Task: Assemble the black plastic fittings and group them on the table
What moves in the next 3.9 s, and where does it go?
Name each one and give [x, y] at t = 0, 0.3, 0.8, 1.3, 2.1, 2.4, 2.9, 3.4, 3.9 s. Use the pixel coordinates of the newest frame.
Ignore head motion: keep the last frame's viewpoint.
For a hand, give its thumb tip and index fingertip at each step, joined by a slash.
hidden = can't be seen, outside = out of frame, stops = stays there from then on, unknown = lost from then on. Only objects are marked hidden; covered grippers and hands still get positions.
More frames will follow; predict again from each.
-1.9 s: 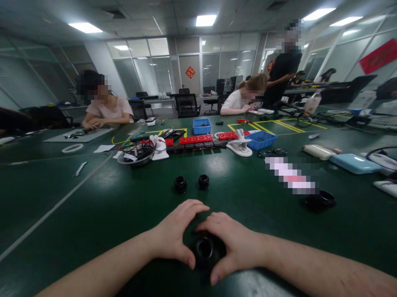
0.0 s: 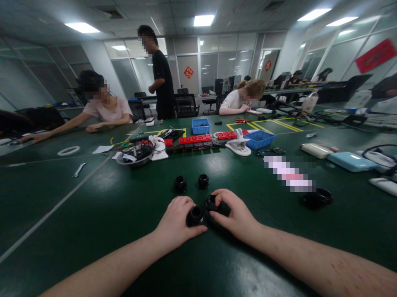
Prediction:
black threaded fitting body: [195, 216] [194, 215] [194, 214] [194, 214] [195, 214] [195, 215] [193, 217] [194, 213] [203, 198]
black plastic ring nut: [216, 205] [215, 206] [218, 215] stops
left hand: [205, 228]/[198, 213] [205, 225]/[196, 212] [204, 224]/[197, 210] [204, 225]/[196, 210] [203, 228]/[198, 211] [203, 228]/[198, 210] [201, 227]/[197, 197] stops
right hand: [214, 212]/[218, 208] [213, 214]/[220, 211] [215, 221]/[221, 222] [217, 220]/[212, 212] [210, 220]/[206, 206] [208, 219]/[203, 205] [189, 220]/[186, 211] [190, 218]/[192, 206] [199, 202]/[200, 195]

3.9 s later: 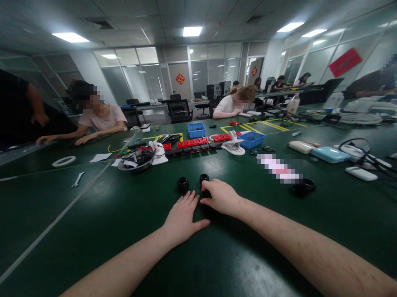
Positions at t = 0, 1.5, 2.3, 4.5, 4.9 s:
black threaded fitting body: [207, 195] [241, 194] [296, 214] [319, 183] [319, 183]
right hand: [203, 199]/[204, 192] [237, 197]/[238, 193] [286, 213]/[282, 205] [332, 175]/[332, 168] [247, 213]/[241, 195]

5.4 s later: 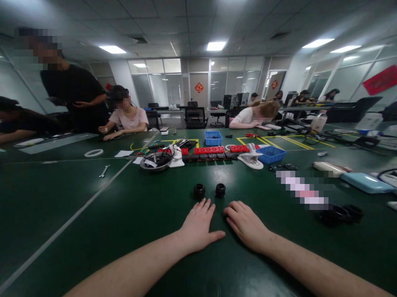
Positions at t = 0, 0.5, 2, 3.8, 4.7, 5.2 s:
black plastic ring nut: [228, 215] [243, 210] [281, 210] outside [365, 208] [351, 207]
right hand: [229, 217]/[225, 217] [244, 210]/[241, 210] [281, 211]/[279, 211] outside [354, 206]/[364, 207] [370, 209]/[376, 199]

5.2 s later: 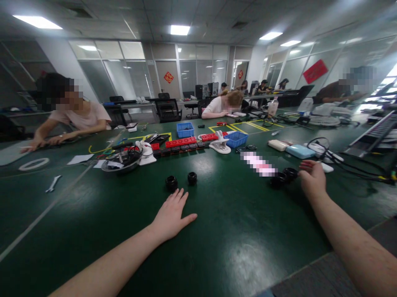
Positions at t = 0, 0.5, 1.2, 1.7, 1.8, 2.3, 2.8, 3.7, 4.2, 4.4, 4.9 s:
black plastic fitting with nut: [172, 182] [172, 182] [166, 199] hidden hidden hidden hidden [196, 222] [193, 223] [193, 223] [200, 222]
right hand: [298, 170]/[301, 162] [195, 182]/[190, 175] [164, 201]/[164, 200] unknown

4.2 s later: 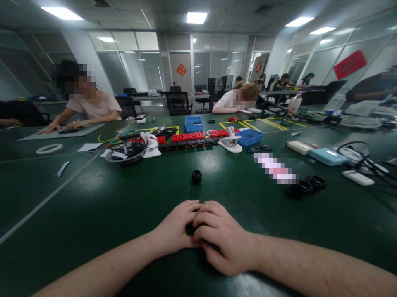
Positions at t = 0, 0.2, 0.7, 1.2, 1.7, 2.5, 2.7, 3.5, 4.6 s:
black plastic fitting with nut: [193, 229] [193, 229] [201, 229] [201, 229] [195, 230] [200, 227] [199, 228] [195, 232] [200, 228]
right hand: [208, 248]/[198, 246] [207, 259]/[199, 254] [202, 242]/[197, 222] [204, 238]/[196, 222] [209, 243]/[200, 242] [201, 239]/[197, 217] [204, 235]/[195, 223] [207, 236]/[190, 241] [200, 239]/[197, 223]

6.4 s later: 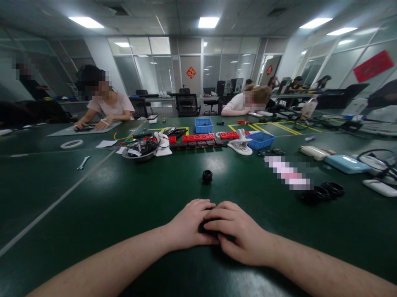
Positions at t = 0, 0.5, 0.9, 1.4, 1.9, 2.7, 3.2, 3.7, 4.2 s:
black plastic fitting with nut: [208, 227] [215, 223] [215, 226] [213, 229] [215, 223] [214, 230] [217, 222] [215, 227] [214, 229]
left hand: [216, 245]/[222, 212] [217, 244]/[219, 219] [216, 243]/[223, 213] [216, 243]/[221, 224] [218, 241]/[222, 215] [217, 244]/[223, 215] [218, 242]/[222, 214] [216, 243]/[222, 219] [218, 244]/[223, 218]
right hand: [222, 238]/[202, 231] [215, 230]/[213, 207] [220, 232]/[208, 220] [223, 237]/[208, 232] [213, 235]/[211, 211] [226, 237]/[205, 230] [214, 236]/[210, 209] [224, 234]/[212, 230] [229, 233]/[214, 237]

